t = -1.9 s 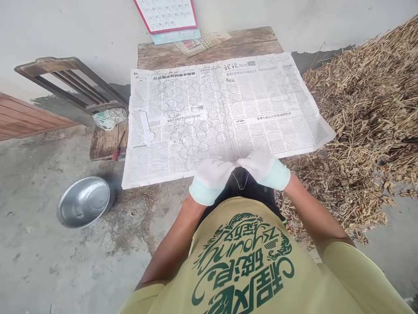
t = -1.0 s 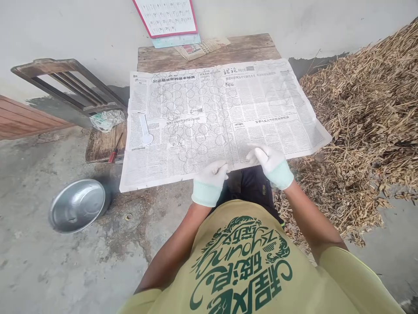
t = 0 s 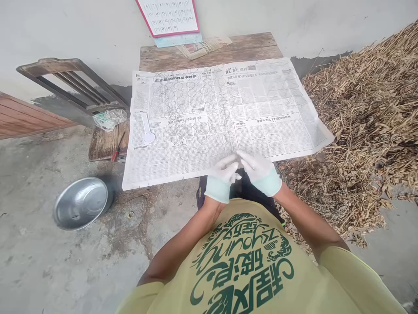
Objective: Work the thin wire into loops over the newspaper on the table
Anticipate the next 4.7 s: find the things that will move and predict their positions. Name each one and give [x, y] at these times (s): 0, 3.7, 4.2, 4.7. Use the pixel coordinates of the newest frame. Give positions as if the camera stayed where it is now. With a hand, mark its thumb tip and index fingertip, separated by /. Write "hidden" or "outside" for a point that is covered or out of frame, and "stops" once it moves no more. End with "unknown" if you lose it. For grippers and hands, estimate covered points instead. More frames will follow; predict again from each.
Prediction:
left hand: [237, 162]/[237, 156] [186, 212]/[191, 213] [192, 208]/[192, 209] [187, 199]/[192, 195]

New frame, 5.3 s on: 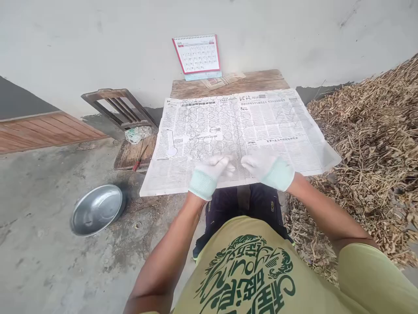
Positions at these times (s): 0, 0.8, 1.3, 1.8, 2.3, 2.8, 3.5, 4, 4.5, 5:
thin metal wire: [238, 162] [237, 173] [236, 178] [228, 193] [226, 192] [238, 173] [231, 175] [236, 180] stops
left hand: [228, 156]/[231, 157] [235, 174]/[237, 170] [235, 177]/[237, 181] [229, 173]/[229, 179] [228, 169]/[228, 175] [236, 172]/[236, 171] [220, 172]/[218, 163] [237, 176]/[238, 185] [233, 180]/[234, 189] [234, 178]/[237, 187]
right hand: [245, 161]/[251, 170] [239, 170]/[242, 181] [239, 174]/[239, 184] [242, 176]/[234, 179] [242, 172]/[233, 173] [241, 167]/[236, 163] [242, 171]/[240, 175] [238, 173]/[241, 184] [238, 172]/[244, 182] [238, 173]/[241, 183]

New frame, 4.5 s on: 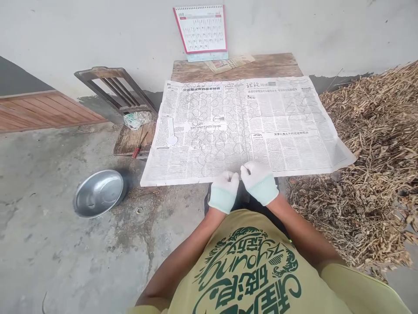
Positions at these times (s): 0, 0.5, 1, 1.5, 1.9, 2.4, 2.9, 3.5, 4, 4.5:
left hand: [235, 174]/[236, 184] [237, 172]/[240, 182] [235, 176]/[236, 184] [235, 175]/[235, 183] [235, 176]/[237, 184] [235, 171]/[237, 181] [241, 173]/[243, 186] [226, 157]/[229, 161] unknown
right hand: [242, 166]/[248, 177] [242, 168]/[244, 178] [243, 168]/[243, 176] [240, 167]/[239, 173] [241, 162]/[240, 168] [241, 164]/[237, 168] [244, 166]/[240, 171] [246, 166]/[243, 172] [252, 160]/[248, 163] [253, 159]/[248, 163]

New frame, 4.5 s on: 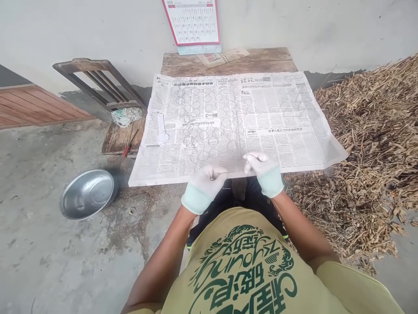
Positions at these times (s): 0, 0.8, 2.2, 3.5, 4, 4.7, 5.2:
thin metal wire: [236, 171] [233, 172] [228, 174] [225, 185] [221, 200] [222, 201] [225, 185]
right hand: [247, 157]/[242, 160] [243, 165]/[238, 165] [235, 169]/[230, 172] [230, 177]/[225, 179] [227, 190]/[228, 193] [233, 184]/[231, 189] [244, 172]/[243, 175]

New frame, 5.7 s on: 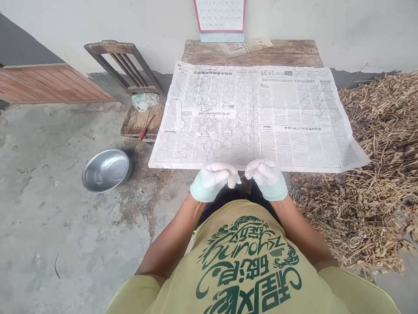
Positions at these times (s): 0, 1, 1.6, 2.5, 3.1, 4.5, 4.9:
thin metal wire: [242, 177] [251, 201] [258, 204] [253, 209] [249, 199] [244, 190] [245, 183]
left hand: [229, 173]/[236, 175] [243, 186]/[236, 201] [240, 194]/[238, 208] [232, 182]/[228, 193] [233, 180]/[230, 189] [238, 187]/[232, 199] [237, 177]/[240, 177]
right hand: [255, 165]/[252, 169] [252, 156]/[243, 160] [233, 187]/[233, 190] [240, 173]/[248, 175] [246, 180]/[248, 183] [250, 178]/[239, 177] [253, 173]/[242, 172]

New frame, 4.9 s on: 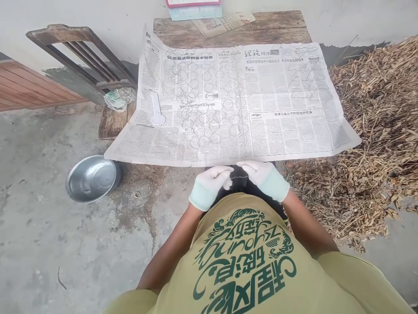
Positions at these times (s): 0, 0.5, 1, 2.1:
right hand: [245, 166]/[234, 166] [247, 166]/[237, 167] [249, 167]/[236, 166] [252, 167]/[253, 178]

